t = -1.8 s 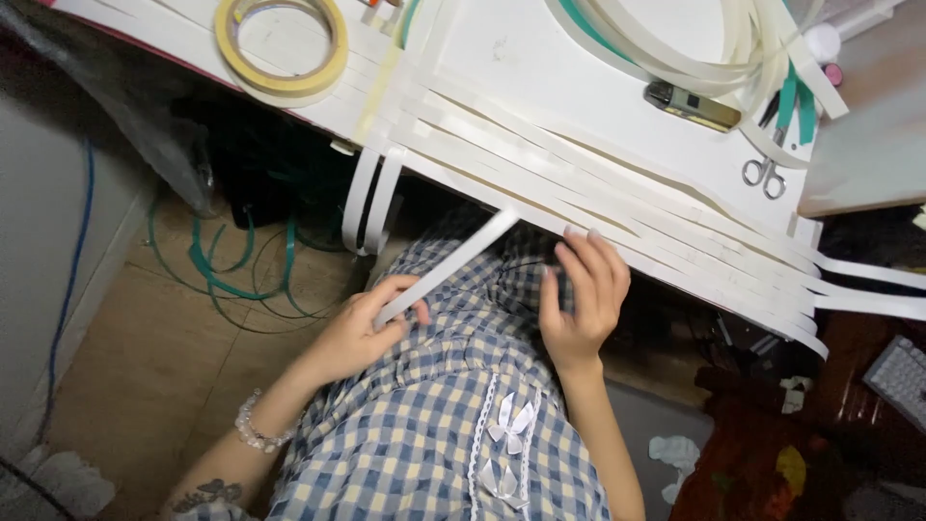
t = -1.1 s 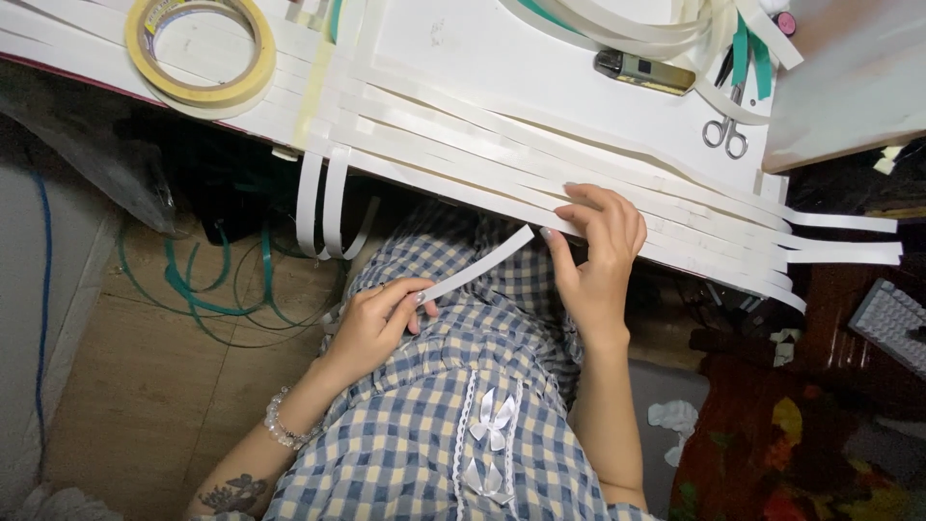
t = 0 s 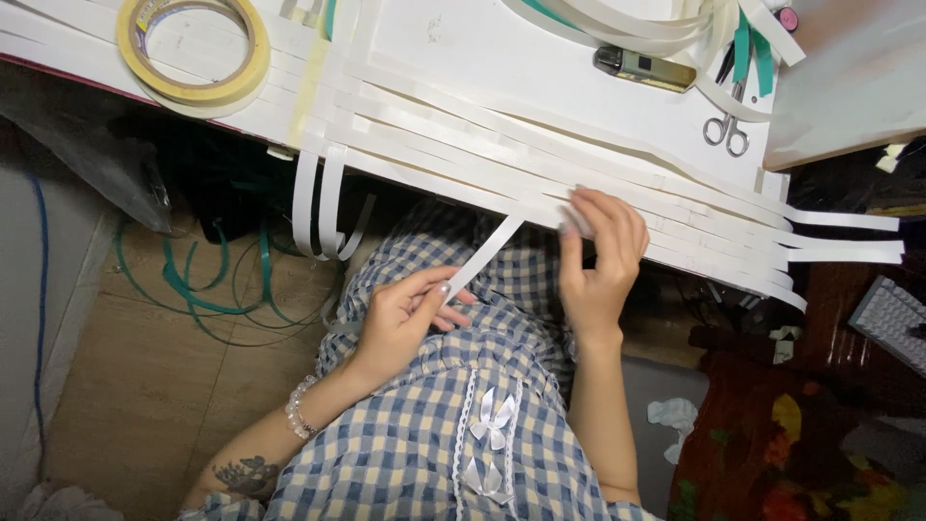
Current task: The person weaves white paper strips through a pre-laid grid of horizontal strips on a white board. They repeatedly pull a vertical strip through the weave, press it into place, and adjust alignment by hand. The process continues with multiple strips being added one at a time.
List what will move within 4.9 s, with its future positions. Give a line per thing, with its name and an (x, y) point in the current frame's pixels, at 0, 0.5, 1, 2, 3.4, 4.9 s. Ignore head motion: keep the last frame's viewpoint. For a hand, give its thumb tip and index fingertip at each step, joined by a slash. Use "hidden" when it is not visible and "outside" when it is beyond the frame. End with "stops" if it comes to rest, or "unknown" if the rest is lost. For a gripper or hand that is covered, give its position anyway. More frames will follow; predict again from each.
white paper strip: (472, 268) (473, 268) (492, 251) (502, 249) (504, 248) (508, 244)
left hand: (443, 291)/(462, 272) (447, 291)/(464, 272) (464, 265)/(484, 247) (477, 274)/(494, 252) (476, 277)/(494, 253) (479, 269)/(495, 248)
right hand: (564, 215)/(569, 200) (567, 193)/(568, 181) (566, 199)/(560, 196) (610, 179)/(601, 170) (583, 160)/(578, 157) (589, 143)/(576, 131)

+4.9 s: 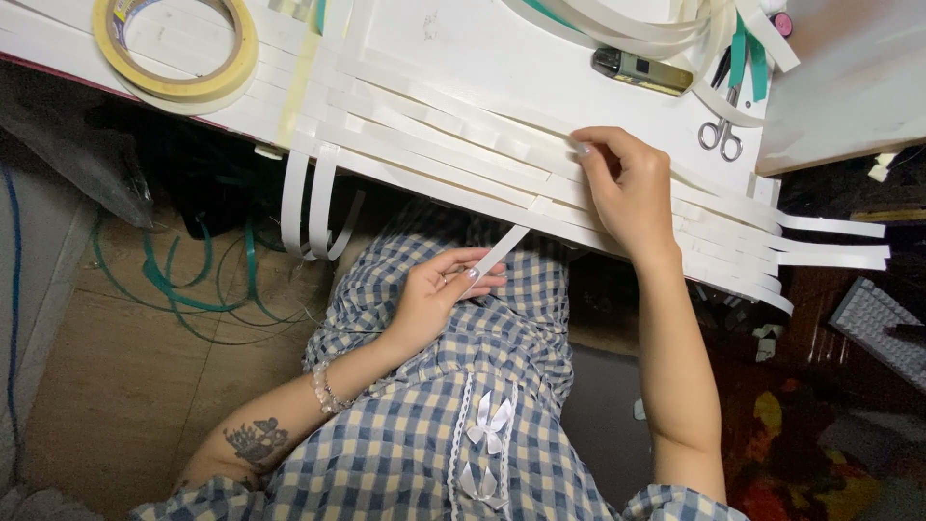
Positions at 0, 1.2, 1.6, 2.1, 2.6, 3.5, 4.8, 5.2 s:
white paper strip: (503, 246) (509, 236) (508, 233) (497, 195) (435, 214) (387, 185) (358, 175) (357, 165)
left hand: (474, 271)/(491, 250) (489, 276)/(505, 244) (490, 274)/(504, 238) (481, 233)/(461, 227) (420, 278)/(432, 285) (387, 234)/(405, 231) (342, 212)/(371, 215) (339, 211)/(369, 215)
right hand: (586, 146)/(573, 134) (558, 140)/(564, 116) (597, 137)/(582, 112) (570, 145)/(541, 124) (516, 91)/(489, 41) (406, 37)/(399, 20) (401, 35)/(400, 4) (387, 45)/outside

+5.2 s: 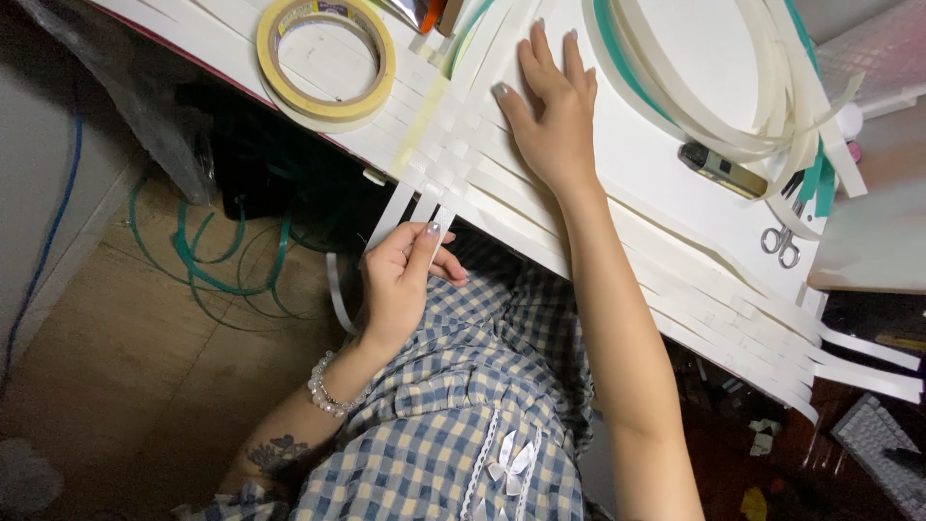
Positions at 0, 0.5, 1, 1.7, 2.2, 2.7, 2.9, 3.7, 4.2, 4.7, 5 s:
white paper strip: (457, 191) (461, 188) (464, 169) (458, 173) (452, 185) (451, 187) (447, 181) (450, 173) (465, 163) (477, 156) (476, 155)
left hand: (432, 230)/(453, 238) (446, 243)/(459, 244) (433, 252)/(449, 257) (427, 244)/(443, 259) (423, 237)/(439, 256) (427, 237)/(444, 251) (426, 235)/(443, 249) (424, 230)/(442, 247) (426, 249)/(437, 261) stops
right hand: (502, 88)/(523, 38) (511, 61)/(523, 26) (536, 22)/outside outside outside (461, 181)/(493, 101) (450, 193)/(493, 98) (443, 187)/(500, 88) (449, 173)/(505, 74) (443, 180)/(504, 91) (444, 179)/(503, 92)

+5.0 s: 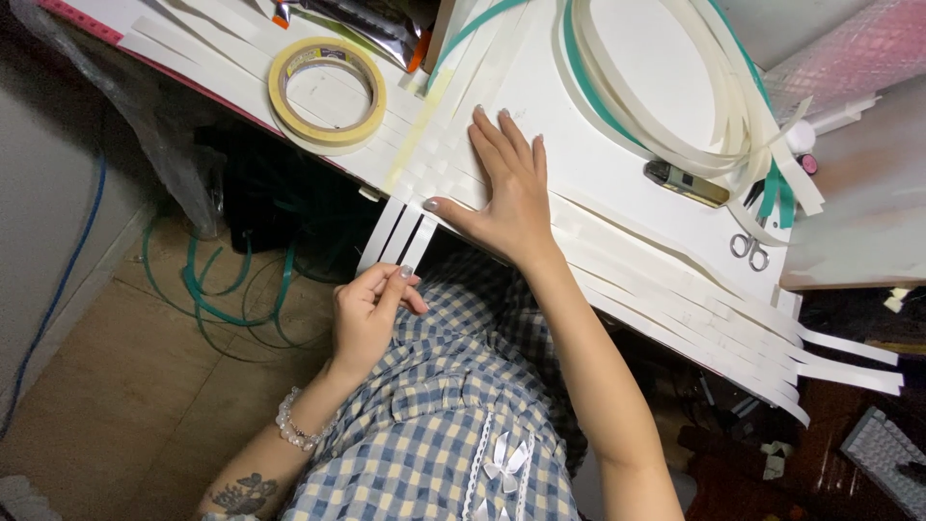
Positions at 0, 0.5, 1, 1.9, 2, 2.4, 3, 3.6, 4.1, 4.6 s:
white paper strip: (447, 184) (443, 177) (439, 182) (449, 188) (449, 189) (458, 183) (458, 183) (463, 182) (464, 181) (479, 197)
left hand: (404, 267)/(418, 285) (404, 260)/(420, 279) (401, 266)/(416, 276) (379, 292)/(387, 285) (387, 292)/(388, 286) (407, 272)/(398, 257) (435, 230)/(406, 190) (443, 189)/(431, 200) (436, 197)/(426, 206) (435, 196)/(433, 211)
right hand: (418, 205)/(469, 130) (412, 203)/(466, 123) (432, 152)/(488, 67) (661, 249)/(577, 210) (652, 280)/(573, 239) (573, 338)/(525, 307) (571, 330)/(530, 299) (569, 330)/(530, 300) (572, 331)/(532, 299) (510, 337)/(510, 314)

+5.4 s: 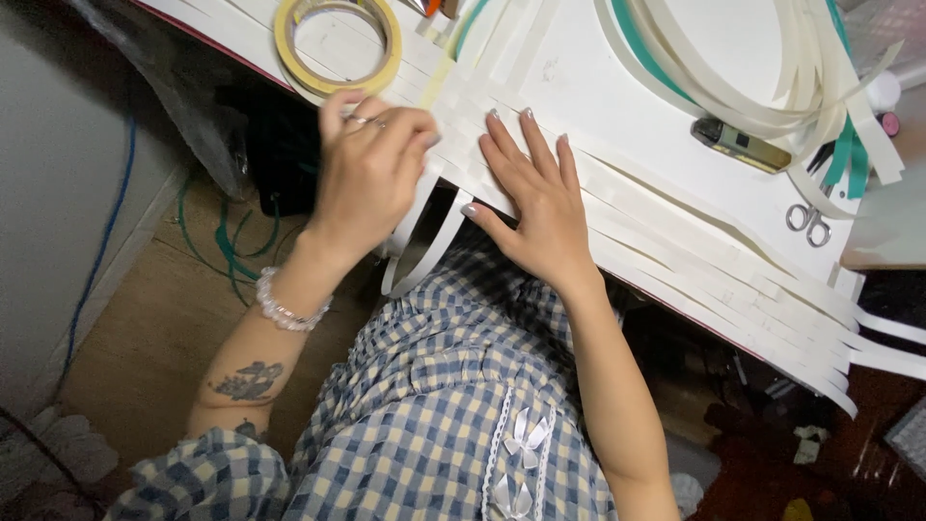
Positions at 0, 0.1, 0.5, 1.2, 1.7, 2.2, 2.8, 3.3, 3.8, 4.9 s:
white paper strip: (482, 156) (482, 156) (464, 159) (454, 153) (455, 149) (461, 143) (475, 141) (468, 137) (468, 138) (467, 147)
left hand: (431, 131)/(437, 136) (399, 135)/(387, 174) (431, 231)/(429, 218) (423, 211)/(430, 222) (423, 201)/(430, 216) (420, 200)/(427, 215) (434, 232)/(439, 236) (435, 212)/(440, 221) (433, 205)/(439, 220) (450, 237)/(433, 200)
right hand: (465, 205)/(481, 135) (462, 205)/(478, 134) (446, 201)/(466, 130) (488, 98)/(500, 59) (481, 98)/(502, 44) (475, 96)/(498, 44) (480, 93)/(508, 60) (495, 77)/(508, 44) (494, 78)/(506, 46) (479, 96)/(513, 33)

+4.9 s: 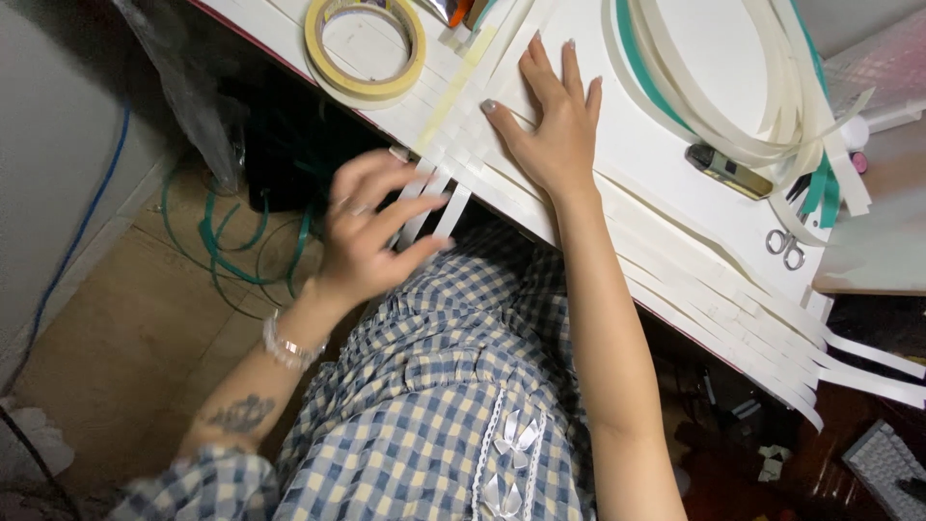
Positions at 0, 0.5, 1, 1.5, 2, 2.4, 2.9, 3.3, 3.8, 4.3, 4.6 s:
white paper strip: (479, 151) (481, 155) (476, 147) (479, 146) (477, 154) (484, 135) (494, 132) (493, 128) stops
left hand: (456, 236)/(442, 199) (463, 207)/(495, 144) (462, 202)/(494, 120) (467, 219)/(489, 125) (474, 211)/(495, 133) (470, 215)/(493, 130) (468, 217)/(494, 145) (460, 215)/(489, 147) (460, 207)/(471, 168) (459, 191)/(460, 185) (458, 183)/(462, 182)
right hand: (489, 105)/(524, 50) (499, 121)/(523, 56) (466, 169)/(525, 51) (460, 164)/(530, 49) (477, 147)/(523, 74) (537, 47)/outside (531, 62)/(548, 3) (541, 54)/(560, 4) (512, 62)/(529, 9) (515, 84)/(534, 22) (517, 78)/(529, 30)

